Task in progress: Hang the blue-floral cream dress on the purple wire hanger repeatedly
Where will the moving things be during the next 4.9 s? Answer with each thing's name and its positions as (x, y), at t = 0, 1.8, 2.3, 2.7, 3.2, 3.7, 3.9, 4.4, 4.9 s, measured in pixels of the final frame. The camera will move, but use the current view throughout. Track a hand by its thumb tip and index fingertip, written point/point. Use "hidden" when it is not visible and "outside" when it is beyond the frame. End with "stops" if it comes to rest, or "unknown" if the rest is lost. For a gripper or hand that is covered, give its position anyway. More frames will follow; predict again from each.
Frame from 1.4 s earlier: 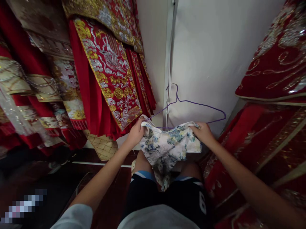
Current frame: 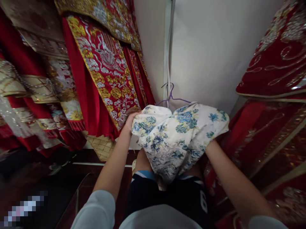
blue-floral cream dress: (173, 137) (139, 156) (161, 133) (171, 139) (162, 138) (158, 139) (161, 135) (164, 136) (163, 139)
purple wire hanger: (172, 99) (141, 117) (159, 94) (165, 108) stops

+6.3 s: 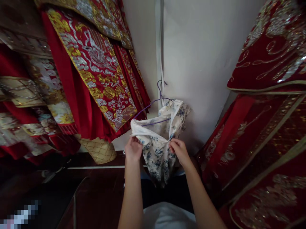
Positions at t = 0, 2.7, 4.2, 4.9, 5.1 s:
blue-floral cream dress: (161, 140) (167, 166) (161, 146) (156, 143) (156, 143)
left hand: (136, 136)/(136, 138) (141, 163)/(131, 163) (130, 123)/(133, 122) (121, 121)/(124, 121) (120, 121)/(124, 121)
right hand: (170, 143)/(172, 148) (177, 145)/(176, 146) (174, 122)/(177, 127) (172, 122)/(174, 127) (172, 122)/(175, 128)

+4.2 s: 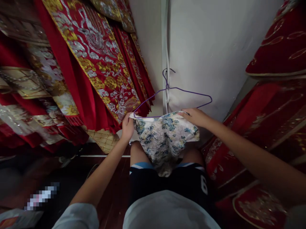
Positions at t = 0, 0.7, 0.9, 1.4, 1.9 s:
blue-floral cream dress: (165, 138) (160, 135) (160, 135) (158, 135) (169, 131)
left hand: (133, 115)/(137, 113) (124, 113)/(126, 112) (123, 113)/(127, 112) (146, 95)/(148, 95) (153, 97)/(152, 100)
right hand: (179, 114)/(183, 119) (177, 113)/(179, 119) (177, 113)/(180, 120) (173, 115)/(179, 122) (196, 114)/(200, 92)

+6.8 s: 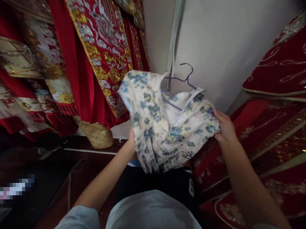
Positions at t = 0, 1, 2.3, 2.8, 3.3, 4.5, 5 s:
blue-floral cream dress: (165, 127) (162, 129) (172, 127) (170, 126) (170, 129) (171, 148) (160, 137)
purple wire hanger: (182, 88) (177, 98) stops
right hand: (209, 110)/(207, 111) (166, 140)/(167, 148) (177, 101)/(176, 109) (175, 113)/(174, 119) (176, 133)/(177, 140) (178, 133)/(177, 132) (178, 113)/(178, 116)

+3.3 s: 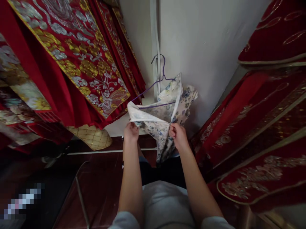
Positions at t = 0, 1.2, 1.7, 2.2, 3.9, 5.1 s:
blue-floral cream dress: (164, 120) (167, 140) (156, 129) (155, 125) (166, 122) hidden
purple wire hanger: (163, 88) (163, 88) (163, 88) (163, 88) (162, 81) hidden
left hand: (136, 120)/(136, 123) (166, 131)/(169, 130) (139, 130)/(135, 129) (135, 116)/(133, 121) (139, 93)/(136, 91) unknown
right hand: (171, 124)/(173, 130) (171, 123)/(170, 123) (170, 102)/(172, 105) (173, 101)/(176, 107) (211, 91)/(193, 102) (164, 162)/(155, 140)

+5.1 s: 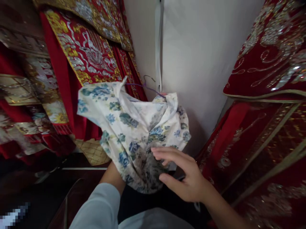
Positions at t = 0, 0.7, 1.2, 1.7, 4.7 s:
blue-floral cream dress: hidden (153, 145) (152, 142) (149, 143) (163, 164)
right hand: (161, 179)/(154, 157) (170, 148)/(175, 150) (166, 147)/(167, 152) (166, 152)/(167, 157) (168, 145)/(158, 152)

